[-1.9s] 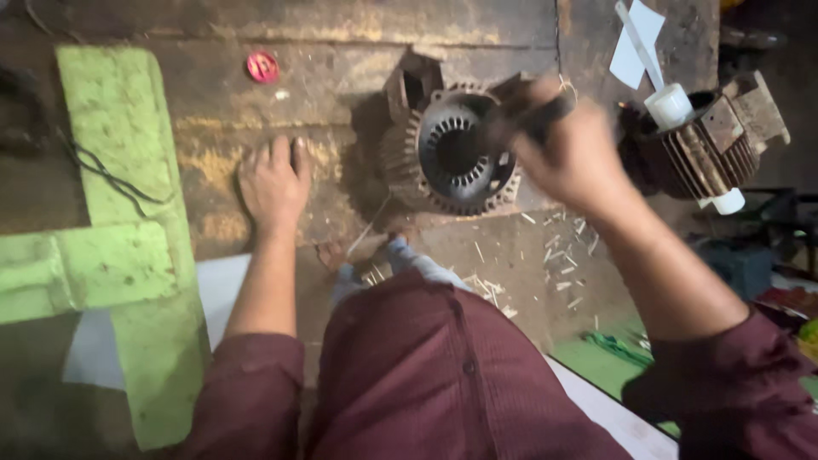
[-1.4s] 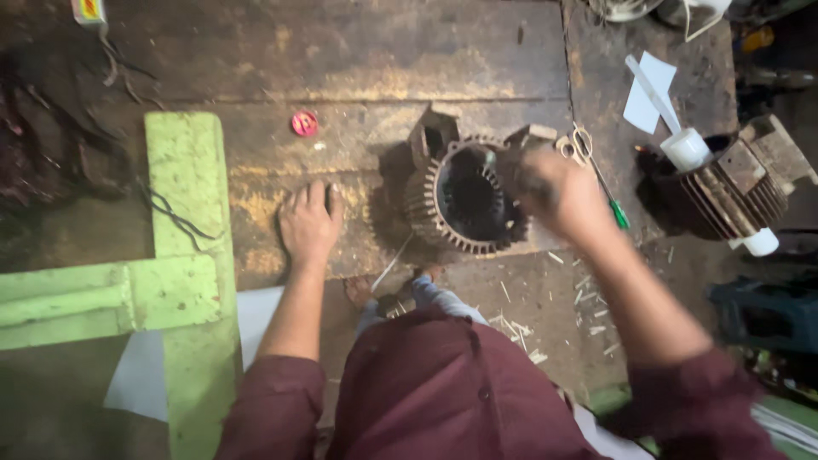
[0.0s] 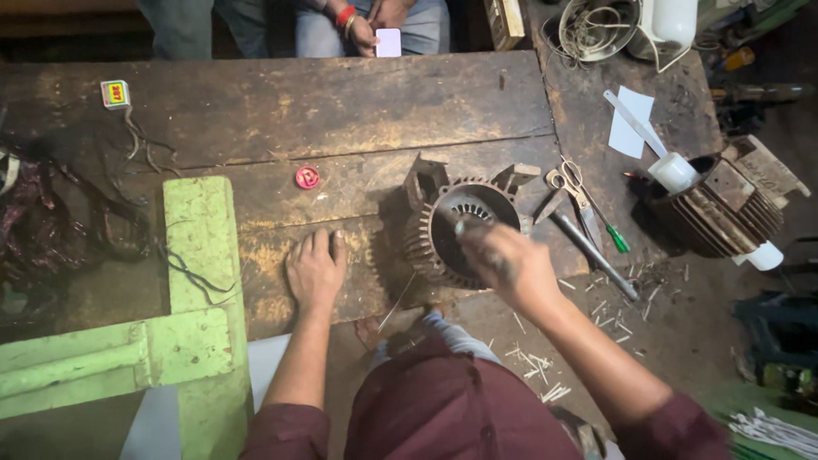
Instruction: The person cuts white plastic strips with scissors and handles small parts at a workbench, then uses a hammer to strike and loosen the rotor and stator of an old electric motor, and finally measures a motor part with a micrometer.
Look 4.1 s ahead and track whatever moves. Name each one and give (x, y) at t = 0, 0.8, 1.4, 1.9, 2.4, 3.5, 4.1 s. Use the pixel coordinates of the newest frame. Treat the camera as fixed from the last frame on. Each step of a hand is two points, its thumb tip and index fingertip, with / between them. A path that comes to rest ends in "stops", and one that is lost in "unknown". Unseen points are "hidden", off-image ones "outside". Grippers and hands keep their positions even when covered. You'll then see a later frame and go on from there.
dark-handled cleaning brush: (479, 243) (473, 240) (493, 212) (524, 251) (505, 210) (484, 273) (502, 225)
right hand: (475, 249)/(473, 226) (486, 261)/(470, 241) (516, 270)/(488, 249) (502, 267)/(488, 244) (504, 226)/(490, 203) (492, 268)/(488, 247) (467, 235)/(464, 229)

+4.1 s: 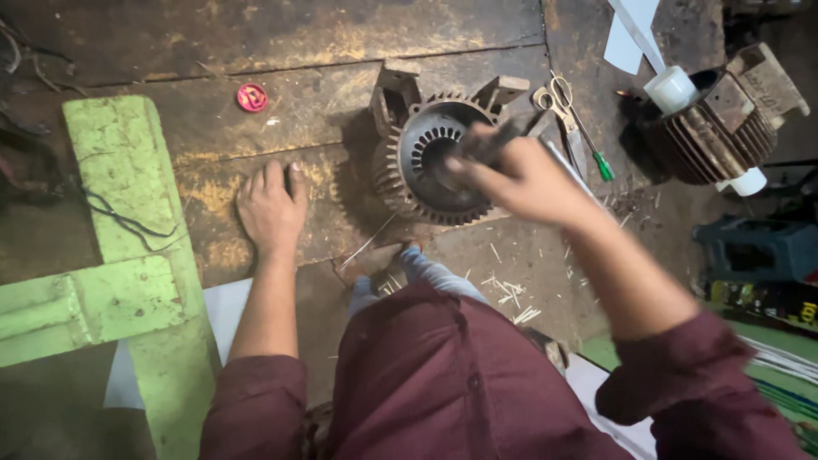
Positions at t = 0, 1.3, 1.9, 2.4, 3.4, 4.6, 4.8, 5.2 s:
finned motor stator housing: (438, 153) (438, 153) (438, 153) (438, 153) (438, 153) (442, 158) (441, 160) (448, 103)
dark-handled cleaning brush: (483, 151) (448, 168) (451, 163) (475, 143) (470, 161) (597, 212) (595, 216) (570, 187)
left hand: (295, 166)/(279, 177) (293, 167)/(278, 176) (293, 165)/(278, 178) (294, 166)/(279, 176) (293, 167)/(277, 176) (449, 212)/(421, 212) (441, 205)/(421, 207) (433, 62)/(407, 92)
right hand: (442, 164)/(439, 157) (448, 181)/(446, 161) (448, 181)/(447, 157) (460, 162)/(478, 147) (453, 172)/(458, 158) (603, 210)/(606, 202) (599, 214)/(598, 206) (569, 193)/(572, 180)

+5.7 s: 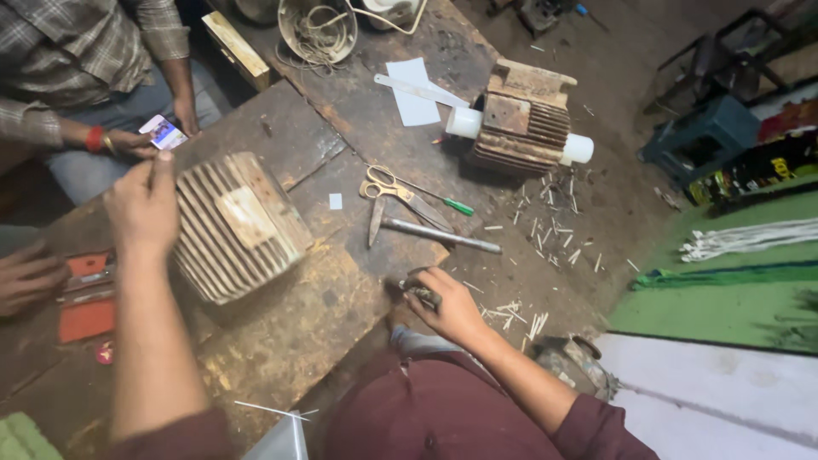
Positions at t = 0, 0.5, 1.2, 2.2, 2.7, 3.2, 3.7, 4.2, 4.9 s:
finned motor stator housing: (236, 227) (216, 265) (204, 284) (207, 278) (221, 280) (208, 279) stops
dark-handled cleaning brush: (414, 289) (409, 313) (398, 277) (301, 274) (298, 287) (302, 290) (304, 293) (335, 261) (254, 344)
micrometer: (89, 281) (89, 281) (89, 281) (89, 281) (89, 281) (89, 281) (89, 281) (89, 281) (88, 350)
left hand: (159, 154)/(163, 171) (129, 233)/(138, 256) (232, 237)/(210, 225) (208, 234)/(200, 231) (207, 234)/(196, 233) (209, 234)/(200, 228) (212, 234)/(197, 225) (144, 299)/(120, 306) (108, 382)/(74, 385)
right hand: (407, 300)/(409, 284) (404, 317)/(407, 298) (393, 291)/(388, 271) (330, 288)/(305, 276) (315, 293)/(294, 280) (325, 292)/(302, 284) (318, 280)/(297, 281) (371, 270)/(337, 271) (230, 404)/(220, 388)

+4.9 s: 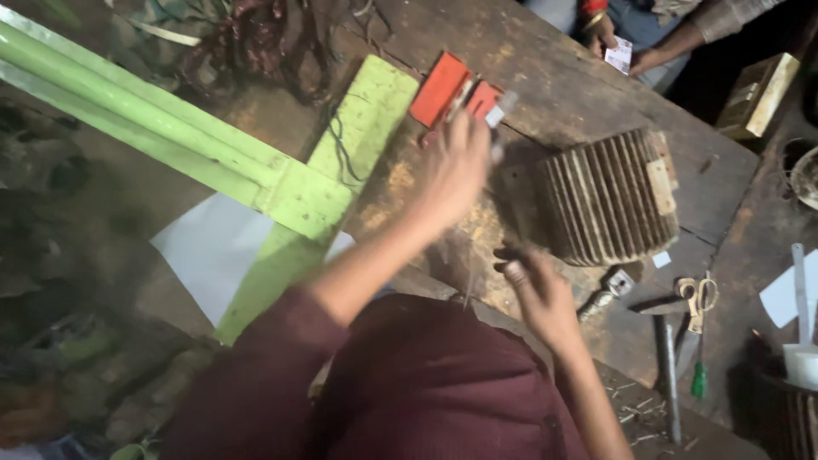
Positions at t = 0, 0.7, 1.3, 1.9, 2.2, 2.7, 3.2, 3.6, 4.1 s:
micrometer: (493, 121) (522, 272) (541, 276) (500, 259) (503, 285) (515, 272) stops
short dark wire piece: (337, 151) (335, 128) (373, 111) (456, 216) (443, 186) (468, 238) (457, 233) stops
left hand: (487, 155)/(479, 131) (364, 166)/(365, 156) (378, 125)/(392, 121) (464, 239)/(456, 232) (452, 214)/(448, 218) (478, 261)/(476, 261) (467, 257)/(463, 258) stops
right hand: (512, 267)/(507, 245) (532, 276)/(522, 257) (532, 265)/(528, 261) (470, 255)/(472, 251) (483, 285)/(478, 277) (559, 277)/(552, 235) (573, 273)/(570, 229) (569, 271)/(573, 228) (566, 270)/(571, 232)

